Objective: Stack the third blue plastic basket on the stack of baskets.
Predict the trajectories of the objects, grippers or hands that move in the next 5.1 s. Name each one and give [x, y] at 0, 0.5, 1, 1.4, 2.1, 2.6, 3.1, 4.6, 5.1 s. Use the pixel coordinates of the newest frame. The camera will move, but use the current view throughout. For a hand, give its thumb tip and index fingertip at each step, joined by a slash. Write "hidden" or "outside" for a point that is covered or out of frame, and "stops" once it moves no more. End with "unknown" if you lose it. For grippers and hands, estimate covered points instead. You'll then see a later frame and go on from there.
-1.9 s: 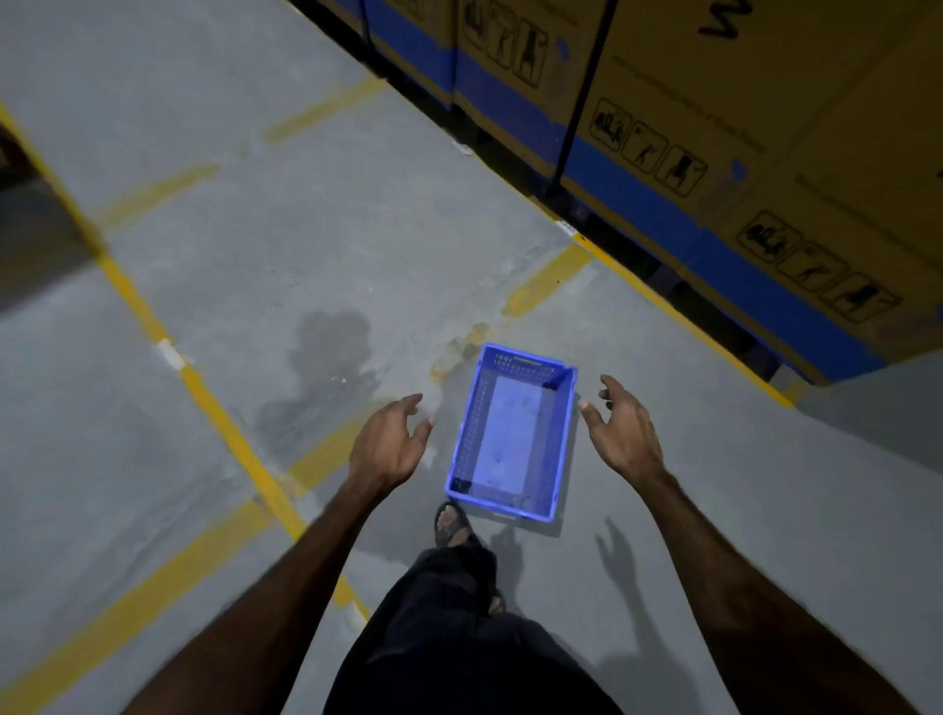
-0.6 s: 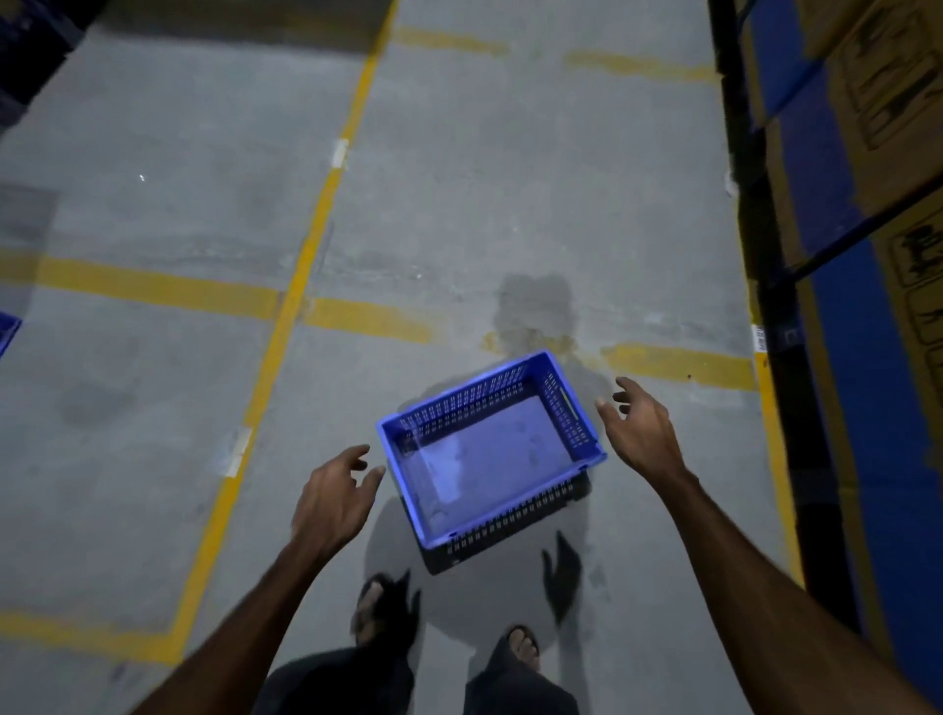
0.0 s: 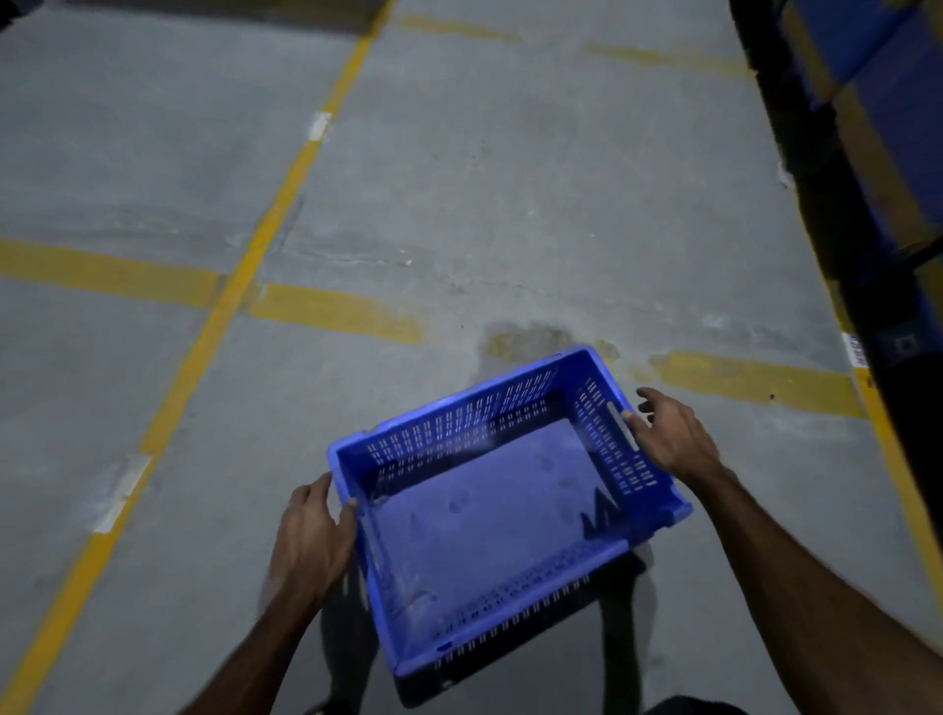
blue plastic basket: [501, 513] [499, 507] [498, 490] [500, 418] hidden hidden hidden hidden hidden
left hand: [351, 503]/[328, 481] [365, 507]/[356, 508] [356, 484]/[351, 478] [291, 369]/[302, 355] unknown
right hand: [620, 409]/[639, 392] [620, 425]/[624, 421] [634, 427]/[635, 423] [708, 393]/[703, 391] unknown

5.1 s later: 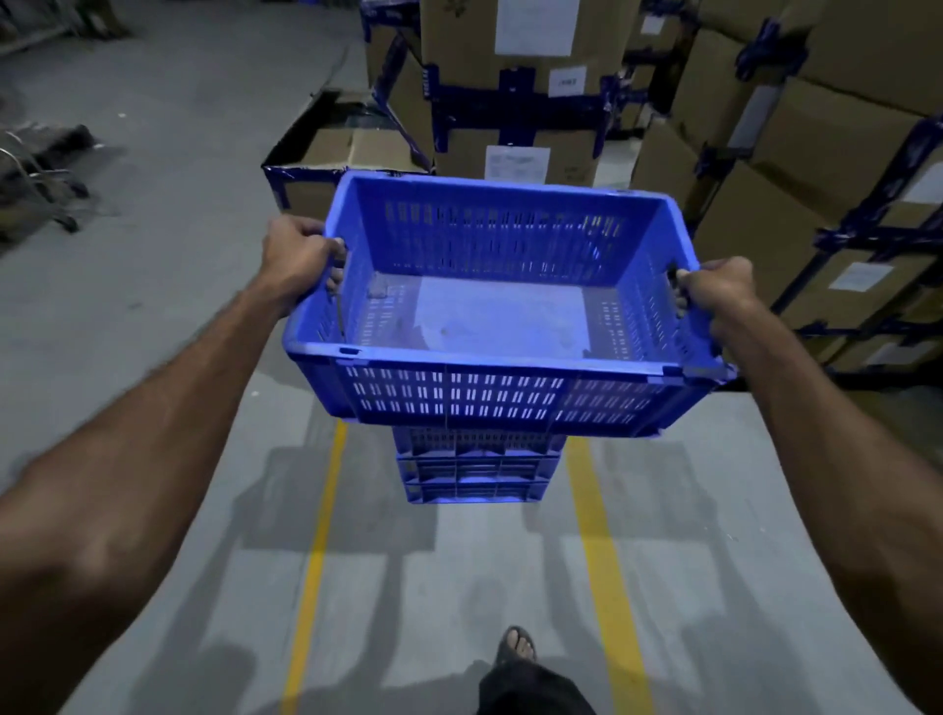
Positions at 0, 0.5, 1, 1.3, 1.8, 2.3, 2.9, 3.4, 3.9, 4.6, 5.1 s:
blue plastic basket: [507, 302] [505, 255] [492, 231] [490, 229] [488, 224] [493, 214] [500, 210] [501, 208] [503, 204] [504, 204] [499, 215]
left hand: [337, 258]/[340, 260] [352, 217]/[353, 219] [352, 192]/[357, 198] [357, 189]/[361, 193] [356, 185]/[356, 188] [412, 195]/[394, 195] [408, 220]/[393, 231] [415, 215]/[401, 222] [416, 214]/[401, 222] [415, 210]/[399, 219] [367, 206]/[369, 199]
right hand: [679, 276]/[683, 281] [641, 214]/[645, 221] [625, 196]/[627, 202] [624, 198]/[623, 204] [622, 194]/[622, 199] [597, 192]/[608, 188] [584, 230]/[590, 230] [585, 223]/[591, 219] [585, 215]/[590, 215] [589, 216]/[597, 219] [625, 200]/[630, 205]

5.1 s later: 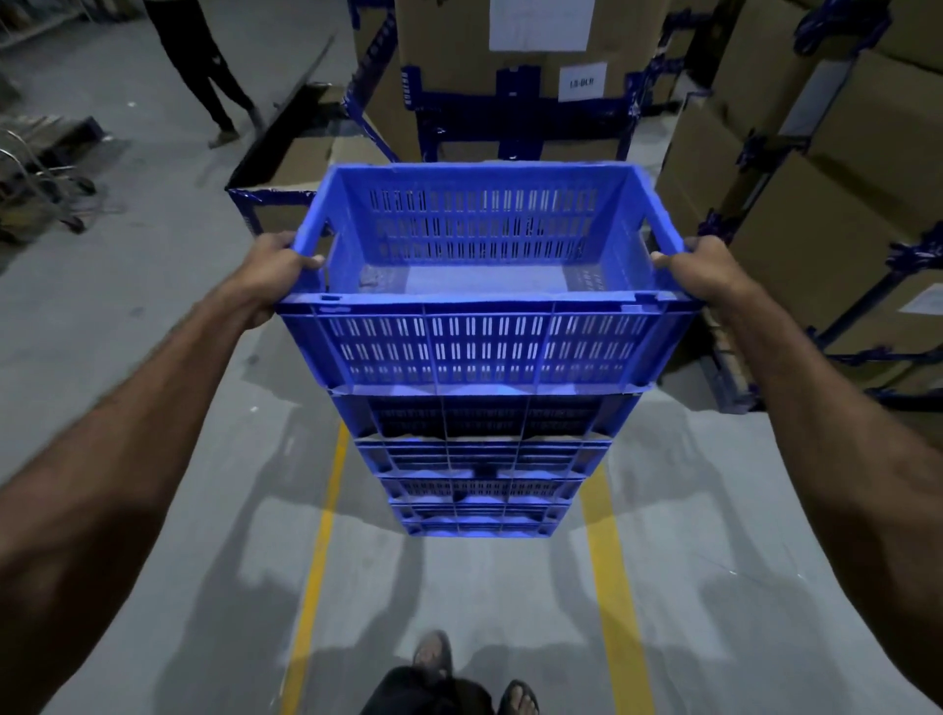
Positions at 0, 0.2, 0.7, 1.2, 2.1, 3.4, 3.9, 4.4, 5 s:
left hand: [321, 264]/[325, 252] [313, 269]/[321, 246] [313, 270]/[321, 243] [308, 265]/[315, 238] [316, 261]/[320, 234] [316, 270]/[322, 241] [326, 258]/[317, 227] [371, 255]/[328, 197] [375, 252]/[333, 192]
right hand: [653, 253]/[659, 259] [658, 254]/[660, 254] [654, 256]/[662, 256] [650, 252]/[657, 252] [647, 251]/[648, 253] [653, 258]/[654, 256] [645, 240]/[656, 233] [594, 248]/[636, 206] [598, 245]/[633, 197]

